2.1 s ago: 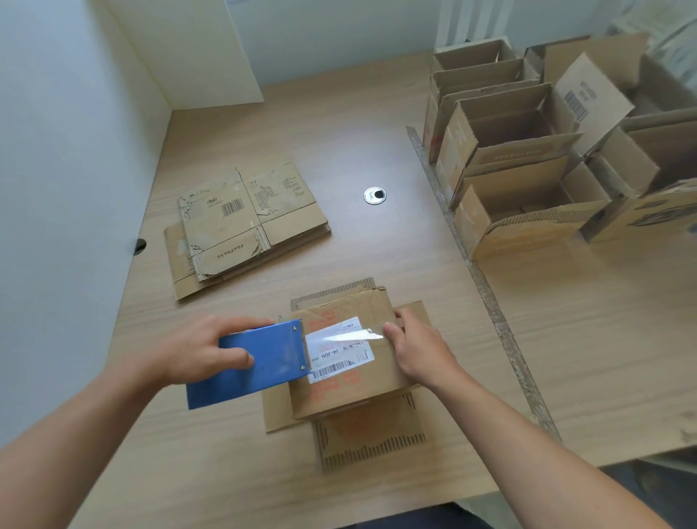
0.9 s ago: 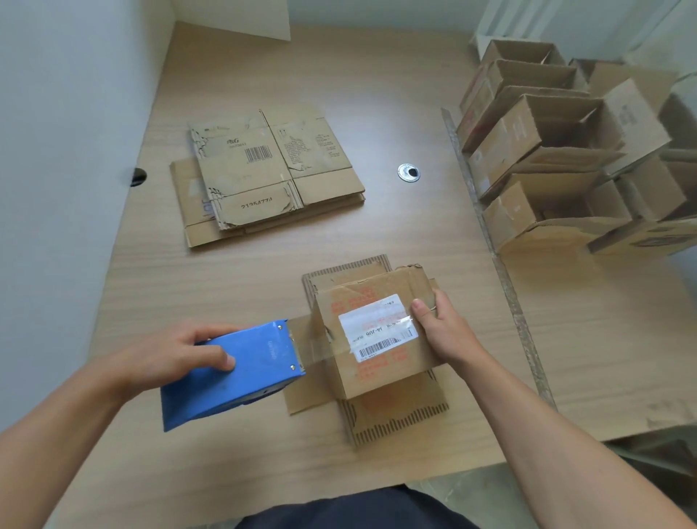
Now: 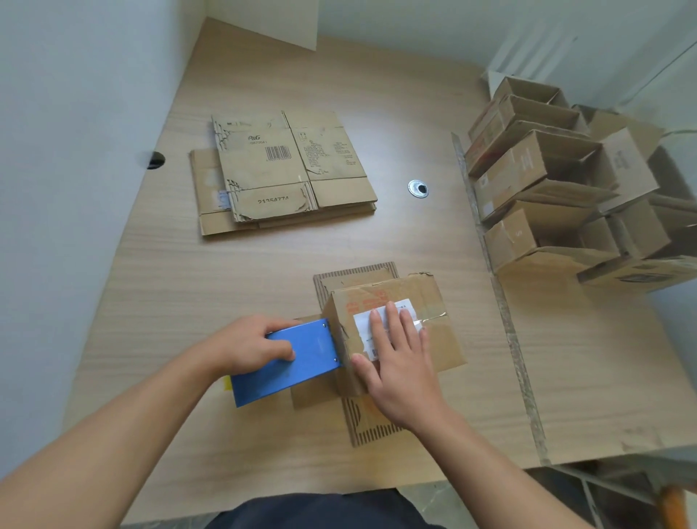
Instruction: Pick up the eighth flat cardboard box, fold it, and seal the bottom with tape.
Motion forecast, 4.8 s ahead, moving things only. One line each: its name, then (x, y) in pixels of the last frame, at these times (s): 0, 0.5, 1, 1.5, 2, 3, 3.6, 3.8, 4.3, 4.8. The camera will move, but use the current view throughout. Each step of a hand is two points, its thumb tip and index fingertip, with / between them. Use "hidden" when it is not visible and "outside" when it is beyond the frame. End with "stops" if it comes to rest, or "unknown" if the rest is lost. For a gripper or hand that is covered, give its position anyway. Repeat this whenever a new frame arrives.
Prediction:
cardboard box with white label: (383, 340) (384, 333) (388, 325) (368, 309) (371, 302) (379, 301) stops
blue tape dispenser: (285, 361) (297, 355) (274, 359) (262, 342) (272, 313) (352, 337) (318, 316) (325, 312) (314, 313) (291, 310)
left hand: (292, 354)/(314, 342) (317, 337)/(314, 334) (287, 340)/(288, 323) (268, 349)/(267, 294) (271, 344)/(282, 288) (335, 359)/(375, 302) (337, 318)/(348, 301) (344, 314)/(355, 299) (333, 315)/(344, 301) (313, 313)/(316, 304)
right hand: (358, 355)/(375, 308) (362, 354)/(379, 303) (362, 345)/(380, 295) (358, 344)/(354, 300) (361, 322)/(356, 286) (396, 314)/(388, 323) (437, 320)/(435, 336) (440, 320)/(437, 333) (439, 313)/(434, 326) (448, 325)/(444, 336)

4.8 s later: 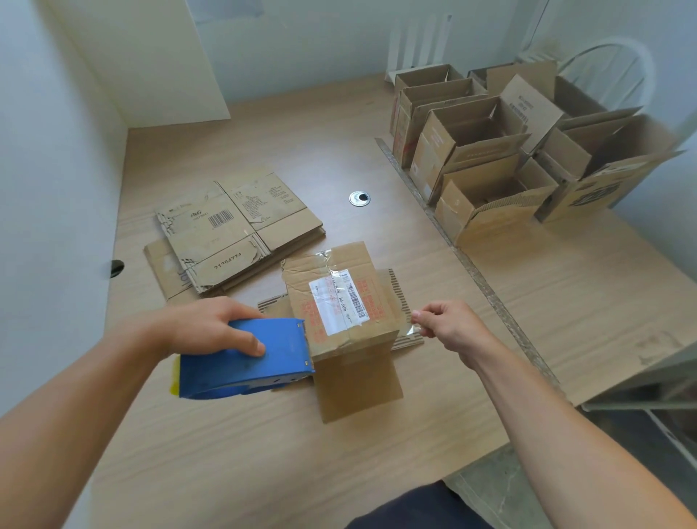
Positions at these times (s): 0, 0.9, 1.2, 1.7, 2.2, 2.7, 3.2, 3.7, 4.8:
blue tape dispenser: (244, 357) (255, 369) (253, 367) (255, 364) stops
left hand: (261, 352)/(272, 342) (272, 354)/(277, 348) (273, 356)/(277, 348) (272, 355)/(280, 347) (271, 356)/(280, 347) (271, 354)/(283, 343) (274, 356)/(284, 343) stops
right hand: (412, 313)/(413, 325) (401, 332)/(400, 346) (403, 349)/(385, 342) (397, 345)/(385, 348) (389, 330)/(382, 302) (400, 341)/(390, 327) (383, 344)/(381, 335) (387, 337)/(383, 333) (338, 340)/(323, 314)

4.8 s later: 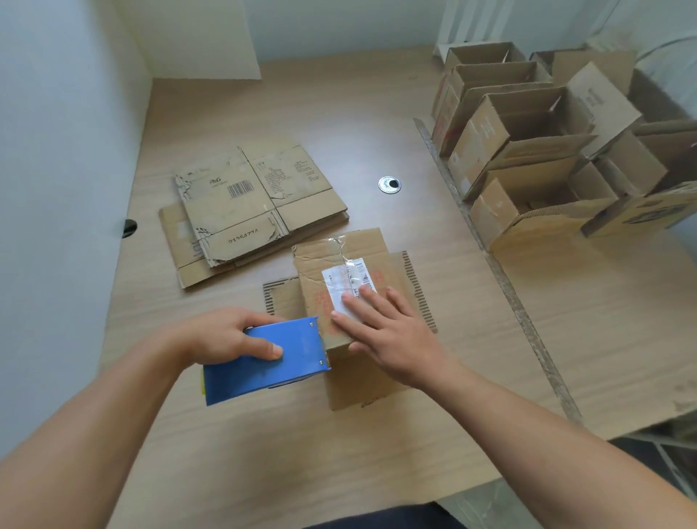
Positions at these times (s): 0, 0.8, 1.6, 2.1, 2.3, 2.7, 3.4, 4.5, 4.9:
cardboard box with white label: (353, 305) (348, 302) (347, 305) (340, 310) (342, 307) (346, 305) (349, 309) (375, 331) (373, 332)
blue tape dispenser: (265, 359) (252, 360) (251, 364) (218, 393) (222, 399) (223, 406) (245, 381) (281, 381) (277, 395)
left hand: (280, 357)/(296, 337) (269, 353)/(276, 347) (268, 347)/(271, 329) (225, 372)/(226, 341) (227, 380)/(233, 348) (231, 384)/(230, 348) (249, 358)/(249, 329) (280, 358)/(279, 330) (274, 372)/(262, 334)
right hand: (351, 341)/(338, 310) (349, 338)/(338, 309) (317, 354)/(332, 316) (301, 364)/(329, 322) (298, 349)/(329, 313) (312, 351)/(331, 322) (338, 341)/(328, 309) (393, 348)/(364, 301) (337, 345)/(332, 299)

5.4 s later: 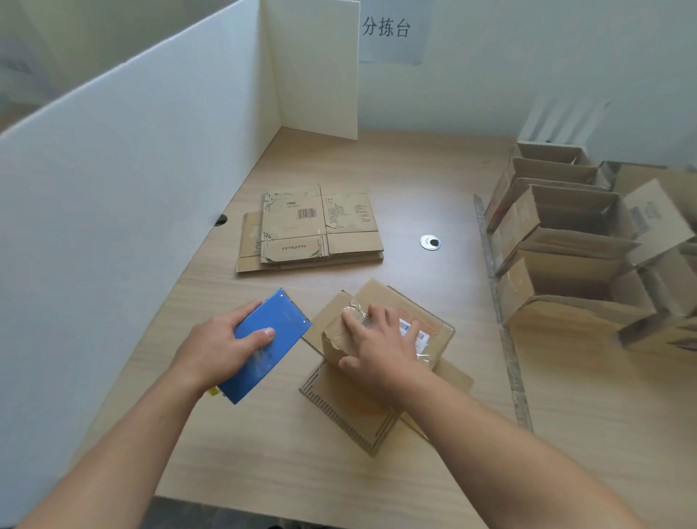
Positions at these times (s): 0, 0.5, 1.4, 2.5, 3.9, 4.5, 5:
cardboard box with white label: (387, 349) (370, 338) (346, 325) (352, 324) (352, 324) (352, 324) (342, 316)
blue tape dispenser: (261, 346) (248, 338) (270, 318) (285, 321) (274, 342) stops
left hand: (265, 327)/(269, 299) (256, 321)/(254, 292) (270, 331)/(278, 286) (279, 339)/(299, 293) (293, 341)/(308, 338) stops
right hand: (341, 360)/(346, 312) (311, 357)/(327, 314) (350, 349)/(337, 315) (352, 314)/(350, 320) (399, 346)/(405, 362) (391, 354)/(393, 362) (370, 341)/(355, 312)

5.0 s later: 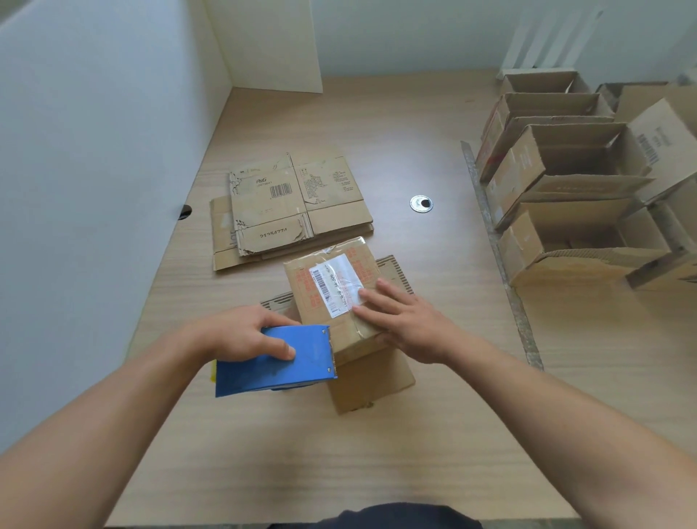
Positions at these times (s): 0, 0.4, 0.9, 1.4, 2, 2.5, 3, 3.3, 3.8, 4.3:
cardboard box with white label: (341, 311) (345, 310) (343, 309) (341, 311) (331, 309) (325, 310) (334, 312) (336, 312) (340, 310) (342, 311)
blue tape dispenser: (274, 359) (273, 363) (272, 363) (262, 365) (227, 374) (262, 369) (247, 378) (246, 379) (238, 373) (243, 368)
left hand: (294, 356)/(311, 341) (290, 357)/(309, 336) (287, 357)/(307, 337) (271, 361)/(294, 339) (237, 370)/(252, 355) (277, 354)/(279, 353) (255, 358)/(255, 356) (249, 359)/(257, 345) (240, 354)/(250, 331) (245, 349)/(249, 323)
right hand: (375, 332)/(355, 302) (395, 336)/(365, 298) (370, 348)/(352, 302) (339, 348)/(327, 317) (327, 346)/(320, 313) (328, 342)/(315, 313) (301, 363)/(321, 320) (323, 350)/(316, 313) (314, 379)/(329, 333) (324, 363)/(324, 325)

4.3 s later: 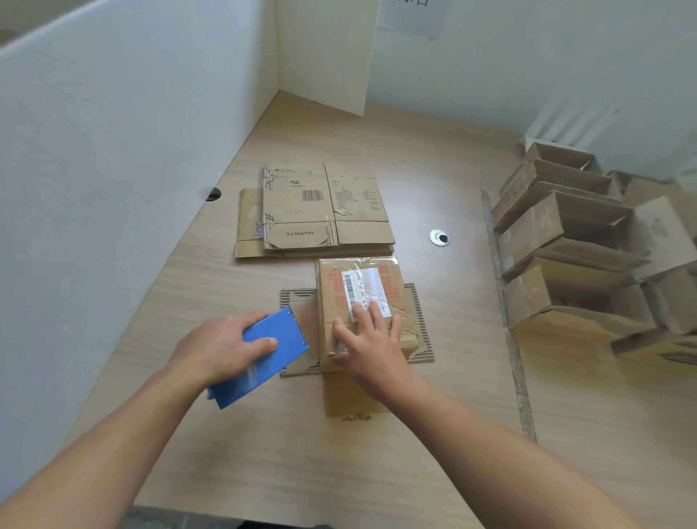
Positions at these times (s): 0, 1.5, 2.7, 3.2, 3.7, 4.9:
cardboard box with white label: (364, 321) (367, 347) (383, 361) (375, 365) (380, 373) (414, 289)
blue tape dispenser: (258, 357) (236, 350) stops
left hand: (271, 338)/(275, 314) (338, 365)/(302, 318) (328, 389)/(340, 337) (366, 353)/(319, 337) (340, 359)/(311, 330) (362, 307)/(347, 277)
right hand: (335, 368)/(342, 331) (395, 363)/(410, 332) (397, 334)/(386, 306) (405, 331)/(405, 310) (424, 339)/(423, 326) (459, 309)/(446, 284)

